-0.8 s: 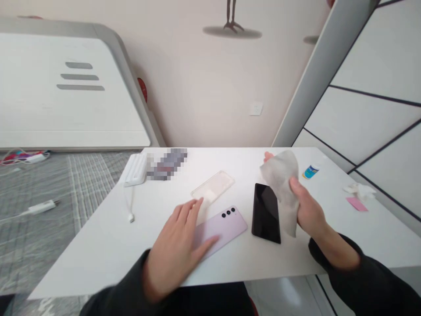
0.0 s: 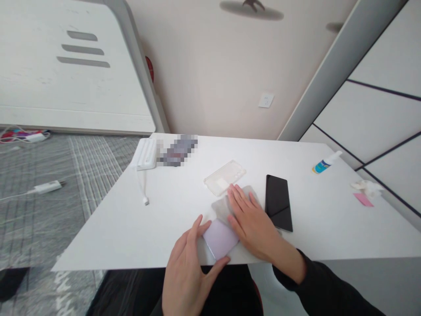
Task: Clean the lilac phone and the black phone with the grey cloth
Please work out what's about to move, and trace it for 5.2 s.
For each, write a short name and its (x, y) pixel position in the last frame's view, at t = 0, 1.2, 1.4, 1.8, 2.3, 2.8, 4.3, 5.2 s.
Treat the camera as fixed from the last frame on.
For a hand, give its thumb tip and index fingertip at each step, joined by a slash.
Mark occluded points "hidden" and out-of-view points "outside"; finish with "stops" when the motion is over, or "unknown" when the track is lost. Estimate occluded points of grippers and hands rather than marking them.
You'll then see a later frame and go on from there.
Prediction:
grey cleaning cloth: (234, 205) (217, 239) (217, 236) (234, 224) (229, 234) (272, 215) (215, 234) (214, 220)
lilac phone: (224, 235) (241, 216) (242, 216) (220, 240) (232, 237) (240, 232) (236, 220) (240, 211)
left hand: (221, 252)/(201, 220) (221, 251)/(201, 216) (225, 255)/(200, 215) (226, 254)/(197, 213) (224, 253)/(203, 213) (218, 232)/(222, 225) (223, 251)/(218, 228) (213, 235)/(215, 235)
right hand: (218, 233)/(215, 205) (221, 292)/(221, 222) (223, 294)/(222, 219) (225, 277)/(224, 216) (235, 280)/(229, 233) (279, 225)/(273, 235) (225, 297)/(225, 220) (233, 255)/(216, 220)

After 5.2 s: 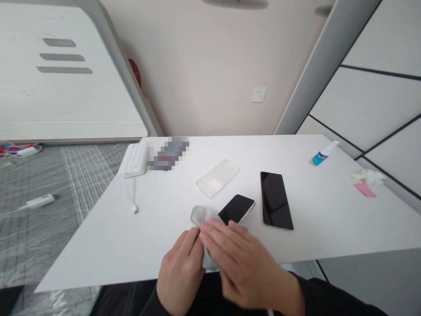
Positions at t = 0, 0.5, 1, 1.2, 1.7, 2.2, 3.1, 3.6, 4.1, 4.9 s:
grey cleaning cloth: (205, 225) (210, 235) (236, 218) (253, 206) (242, 218) (244, 223) (221, 221) (225, 229) (219, 279) (264, 236)
lilac phone: (232, 214) (233, 205) (216, 232) (209, 224) (225, 224) (222, 227) (203, 219) (199, 218) (202, 230) (232, 234)
left hand: (204, 241)/(208, 241) (213, 238)/(213, 241) (207, 238)/(211, 242) (194, 235)/(195, 254) (229, 242)/(216, 225) (220, 242)/(214, 206) (200, 232)/(221, 206) (175, 212)/(192, 196) (182, 218)/(201, 221) (228, 242)/(223, 256)
right hand: (226, 261)/(207, 226) (234, 245)/(214, 210) (239, 214)/(224, 208) (248, 205)/(241, 213) (234, 219)/(231, 223) (233, 217)/(230, 221) (210, 258)/(209, 206) (215, 240)/(205, 215) (211, 261)/(216, 263) (244, 240)/(249, 234)

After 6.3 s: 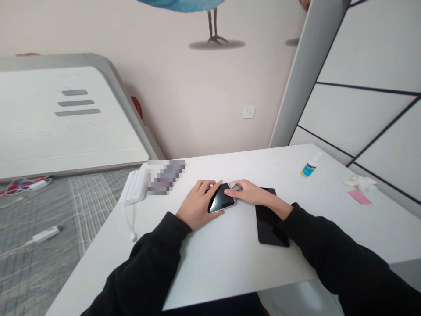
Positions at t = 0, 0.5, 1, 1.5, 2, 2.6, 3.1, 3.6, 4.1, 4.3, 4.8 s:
grey cleaning cloth: (237, 187) (236, 190) (239, 181) (259, 169) (265, 200) (259, 200) (252, 203) (261, 216) (260, 212) (269, 189) (280, 216)
lilac phone: (220, 198) (216, 193) (215, 196) (213, 196) (226, 219) (245, 227) (241, 234) (232, 236) stops
black phone: (271, 220) (271, 220) (271, 220) (271, 220) (271, 220) (214, 220) (213, 231) (204, 221) stops
left hand: (223, 210)/(223, 181) (226, 210)/(211, 182) (213, 206)/(212, 191) (211, 203)/(209, 195) (224, 230)/(220, 214) (229, 252)/(226, 225) (233, 264)/(238, 229) (237, 256)/(231, 220) (250, 210)/(249, 214) (253, 180)/(253, 184) (275, 250)/(275, 235)
right hand: (225, 192)/(227, 193) (222, 194)/(228, 198) (228, 182)/(229, 181) (246, 172)/(247, 170) (255, 212)/(249, 196) (243, 202)/(242, 205) (241, 202)/(235, 198) (261, 196)/(245, 197) (279, 199)/(272, 199) (291, 176)/(286, 175) (323, 188)/(316, 190)

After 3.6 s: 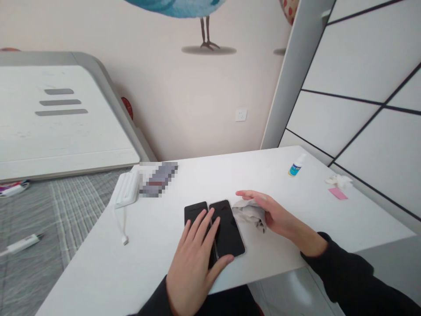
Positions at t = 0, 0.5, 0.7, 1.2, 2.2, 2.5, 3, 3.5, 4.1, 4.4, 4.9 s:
grey cleaning cloth: (251, 213) (251, 210) (259, 188) (270, 213) (270, 213) (270, 213) (270, 213) (270, 213) (270, 213) (268, 200) (194, 229)
black phone: (197, 225) (197, 225) (197, 225) (197, 225) (197, 225) (197, 225) (197, 225) (188, 226) (151, 245) (142, 258) (145, 276)
small blue and white spray bottle: (296, 167) (296, 167) (296, 167) (296, 167) (295, 206) (295, 206) (295, 178) (300, 163) (288, 168) stops
left hand: (229, 251)/(224, 218) (241, 207)/(240, 211) (243, 179)/(244, 183) (263, 244)/(264, 231) (252, 230)/(253, 215) (250, 226)/(250, 211) (246, 223)/(247, 207) (210, 243)/(194, 213) (186, 254)/(172, 229) (184, 258)/(172, 235) (203, 259)/(180, 232)
right hand: (251, 194)/(236, 196) (267, 196)/(261, 197) (277, 175)/(274, 174) (306, 186)/(301, 188) (284, 207)/(277, 198) (283, 205)/(276, 197) (287, 182)/(285, 168) (291, 161)/(294, 157) (268, 200)/(272, 184) (272, 186)/(283, 192) (202, 253)/(197, 227)

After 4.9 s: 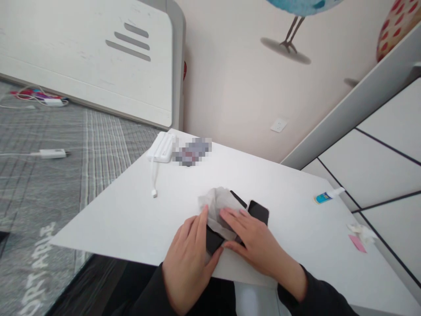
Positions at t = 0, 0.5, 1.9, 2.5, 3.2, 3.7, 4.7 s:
grey cleaning cloth: (220, 211) (228, 213) (222, 219) (228, 222) (224, 222) (218, 227) (216, 216)
black phone: (216, 235) (214, 232) (227, 218) (211, 231) (223, 222) (232, 204) (215, 235)
left hand: (220, 241)/(212, 208) (207, 241)/(205, 206) (214, 248)/(206, 204) (214, 247)/(206, 205) (217, 247)/(208, 205) (216, 247)/(210, 207) (206, 252)/(206, 211)
right hand: (227, 236)/(225, 211) (218, 268)/(215, 219) (225, 280)/(218, 218) (223, 273)/(218, 217) (229, 282)/(222, 222) (232, 278)/(223, 224) (218, 260)/(211, 215)

